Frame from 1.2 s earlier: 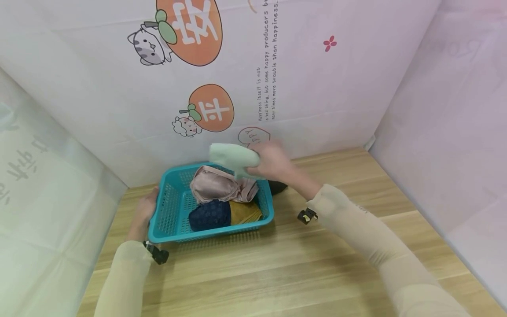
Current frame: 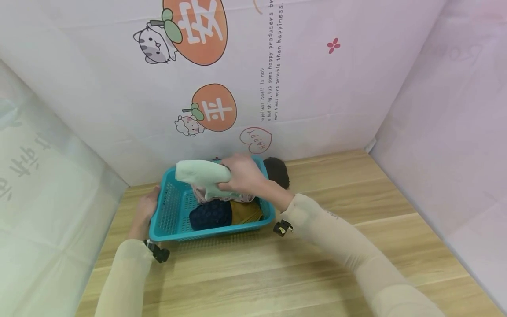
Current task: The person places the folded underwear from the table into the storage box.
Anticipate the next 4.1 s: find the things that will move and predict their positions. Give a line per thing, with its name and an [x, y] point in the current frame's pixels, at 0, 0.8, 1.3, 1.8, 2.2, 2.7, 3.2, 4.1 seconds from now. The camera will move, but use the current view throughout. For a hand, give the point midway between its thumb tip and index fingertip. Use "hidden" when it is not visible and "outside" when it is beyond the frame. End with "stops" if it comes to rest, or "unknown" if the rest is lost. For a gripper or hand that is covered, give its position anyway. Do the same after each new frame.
light green folded underwear: [204, 175] [179, 189] [168, 195] [175, 204] [178, 213] [188, 216] [190, 216] [197, 213]
right hand: [222, 178] [198, 190] [187, 195] [192, 201] [195, 210] [194, 212] [197, 209] [210, 194]

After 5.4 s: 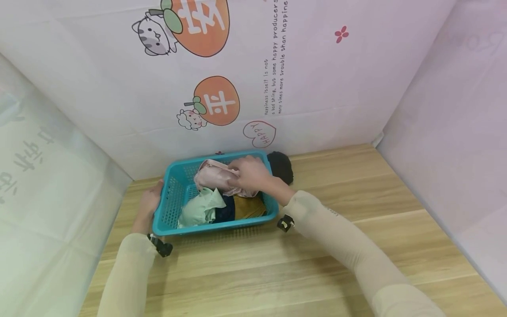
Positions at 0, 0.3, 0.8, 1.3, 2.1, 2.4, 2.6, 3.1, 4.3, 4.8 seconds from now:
right hand: [232, 175] [236, 173] [241, 169] [246, 166] [260, 160] [266, 159] [271, 158] [279, 157] [284, 164] [283, 166]

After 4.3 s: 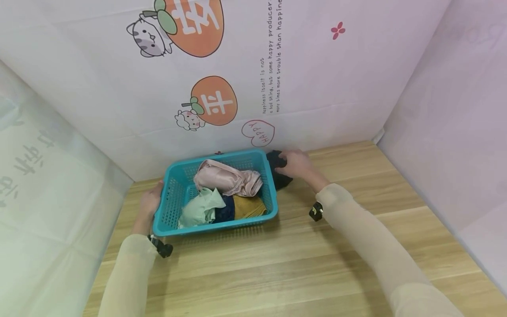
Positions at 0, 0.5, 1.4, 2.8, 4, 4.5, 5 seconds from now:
black folded underwear: [278, 171] [278, 171] [275, 166] [279, 170] [284, 157] [281, 153] [272, 151]
right hand: [283, 162] [282, 165] [280, 169] [291, 174] [299, 166] [296, 161] [288, 159]

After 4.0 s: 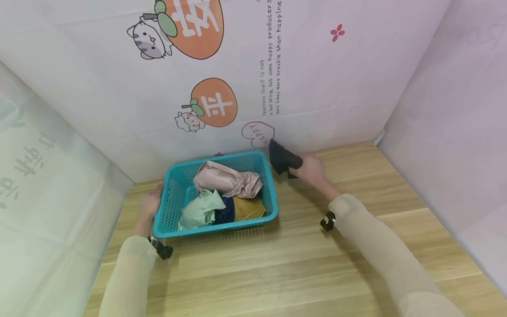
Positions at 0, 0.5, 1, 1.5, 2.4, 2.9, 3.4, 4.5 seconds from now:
black folded underwear: [283, 158] [280, 155] [271, 151] [262, 151] [245, 154] [235, 154] [225, 156] [206, 161]
right hand: [299, 167] [296, 163] [288, 160] [278, 158] [263, 160] [255, 161] [246, 161] [228, 165]

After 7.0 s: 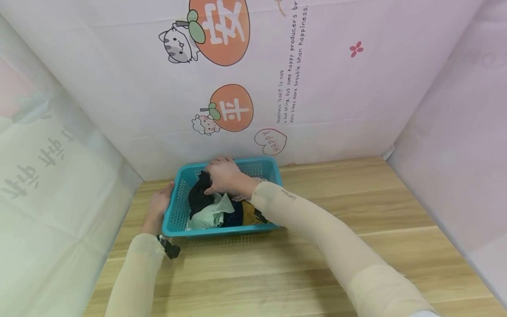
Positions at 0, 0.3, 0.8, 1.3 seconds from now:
right hand: [209, 183] [215, 184] [226, 181] unknown

